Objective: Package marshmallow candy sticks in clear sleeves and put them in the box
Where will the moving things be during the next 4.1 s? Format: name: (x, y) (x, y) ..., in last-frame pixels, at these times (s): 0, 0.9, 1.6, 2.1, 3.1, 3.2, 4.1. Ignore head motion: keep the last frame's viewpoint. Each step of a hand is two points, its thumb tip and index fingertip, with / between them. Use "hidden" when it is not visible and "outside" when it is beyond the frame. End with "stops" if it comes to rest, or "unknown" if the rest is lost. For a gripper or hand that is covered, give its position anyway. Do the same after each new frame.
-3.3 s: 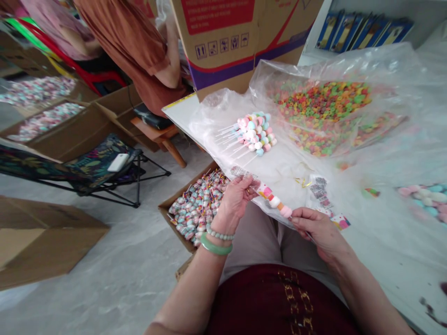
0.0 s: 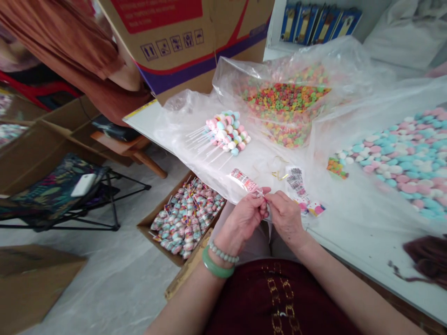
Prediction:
pastel marshmallow candy stick: (250, 188) (245, 190) (233, 170) (234, 167) (261, 176) (262, 177) (264, 222)
clear printed sleeve: (246, 183) (241, 185) (232, 165) (234, 163) (262, 173) (263, 174) (269, 222)
left hand: (269, 200)/(271, 193) (251, 196)/(256, 201) (234, 178)/(236, 185) (234, 176)/(238, 183) (259, 188)/(257, 198) (258, 187)/(256, 198) (255, 221)/(250, 233)
right hand: (271, 200)/(261, 200) (257, 202)/(255, 202) (277, 175)/(269, 177) (261, 174)/(260, 177) (261, 191)/(256, 194) (261, 192)/(256, 194) unknown

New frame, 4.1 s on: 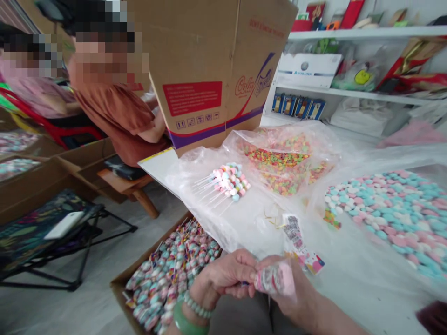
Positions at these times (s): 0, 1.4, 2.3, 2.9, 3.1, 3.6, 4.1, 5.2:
clear printed sleeve: hidden hidden hidden (302, 244) (303, 245) (241, 235) (208, 237) (247, 244)
stack of clear printed sleeves: (299, 242) (299, 242) (299, 242) (314, 239) (318, 230) (300, 238) stops
left hand: (261, 278)/(255, 293) (194, 260)/(193, 259) (224, 280)/(229, 286) (310, 282)/(310, 291) (310, 267)/(311, 268) (243, 233)/(244, 233) (208, 228)/(209, 235) (255, 238)/(255, 240)

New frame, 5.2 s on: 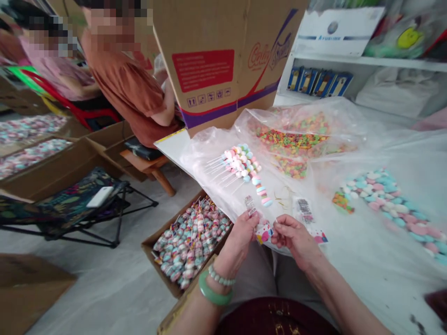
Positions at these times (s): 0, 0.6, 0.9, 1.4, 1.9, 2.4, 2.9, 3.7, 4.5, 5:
clear printed sleeve: (256, 219) (278, 229) (245, 210) (230, 203) (232, 199) (236, 204) (240, 205) (241, 204) (244, 205) (249, 208)
pastel marshmallow candy stick: (261, 191) (273, 193) (272, 199) (259, 211) (256, 216) (256, 217) (253, 219) (256, 218) (261, 223) (264, 223)
left hand: (264, 214)/(264, 216) (279, 217)/(279, 218) (238, 203)/(242, 201) (223, 201)/(226, 197) (228, 199)/(233, 196) (237, 203)/(242, 204) (244, 207)/(248, 208) (247, 208)/(250, 209) (251, 209)/(256, 209) (256, 211)/(261, 212)
right hand: (275, 225)/(277, 228) (283, 227)/(283, 230) (295, 230)/(295, 236) (289, 241)/(287, 247) (290, 244)/(286, 246) (283, 246)/(281, 252) (277, 251)/(276, 257) (279, 245)/(276, 247) (278, 247)/(276, 248) (280, 245)/(281, 249)

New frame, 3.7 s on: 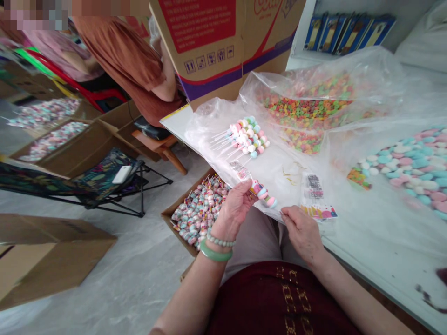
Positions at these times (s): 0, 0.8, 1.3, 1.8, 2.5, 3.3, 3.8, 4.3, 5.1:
clear printed sleeve: (246, 178) (249, 179) (254, 181) (251, 177) (258, 177) (252, 182) (248, 183) (252, 183) (252, 182)
pastel marshmallow candy stick: (261, 192) (265, 196) (268, 196) (267, 196) (271, 196) (267, 196) stops
left hand: (252, 182)/(255, 183) (256, 182)/(261, 183) (261, 184)/(266, 185) (255, 180)/(264, 181) (266, 184)/(273, 186) (259, 180)/(265, 183) (260, 182)/(262, 184) (261, 184)/(266, 186) (263, 182)/(267, 185)
right hand: (283, 216)/(280, 218) (282, 218)/(280, 219) (284, 217)/(286, 220) (280, 217)/(280, 220) (285, 215)/(285, 218) (279, 216)/(282, 224) (284, 218)/(282, 224) (281, 221)/(286, 224) (275, 221)/(276, 228)

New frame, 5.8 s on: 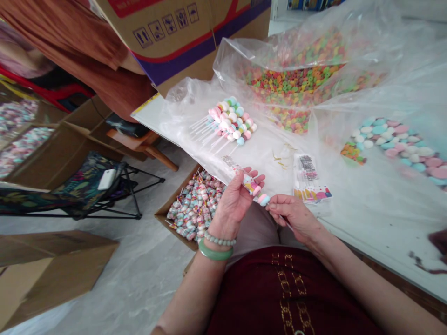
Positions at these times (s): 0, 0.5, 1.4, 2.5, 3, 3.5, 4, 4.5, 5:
clear printed sleeve: (239, 173) (240, 178) (240, 175) (241, 176) (242, 170) (248, 166) (252, 167) (248, 165) (253, 162)
pastel marshmallow candy stick: (253, 187) (255, 189) (255, 186) (254, 187) (254, 184) (258, 184) (261, 183) (258, 182) (260, 174)
left hand: (242, 170)/(250, 170) (246, 174)/(251, 178) (250, 173)/(255, 175) (243, 171)/(254, 174) (246, 172)/(259, 175) (249, 172)/(266, 173) (258, 172)/(274, 175) (253, 172)/(262, 173) (264, 179)/(271, 179)
right hand: (268, 207)/(269, 210) (271, 205)/(274, 210) (274, 206)/(271, 211) (272, 205)/(270, 211) (272, 208)/(269, 210) (274, 207)/(265, 189) (274, 202)/(264, 186) (272, 203)/(270, 189) (273, 196)/(272, 204)

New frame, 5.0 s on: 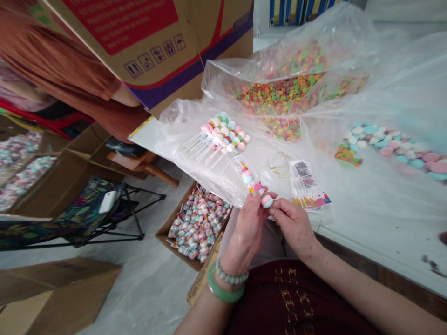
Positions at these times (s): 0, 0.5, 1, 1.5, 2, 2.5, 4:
pastel marshmallow candy stick: (256, 187) (251, 193) (253, 189) (255, 188) (255, 189) (255, 192) (244, 181)
left hand: (259, 193)/(267, 192) (242, 178)/(253, 179) (243, 186)/(249, 187) (251, 191)/(252, 197) (245, 188)/(252, 194) (254, 184)/(260, 183) (255, 187)/(258, 188)

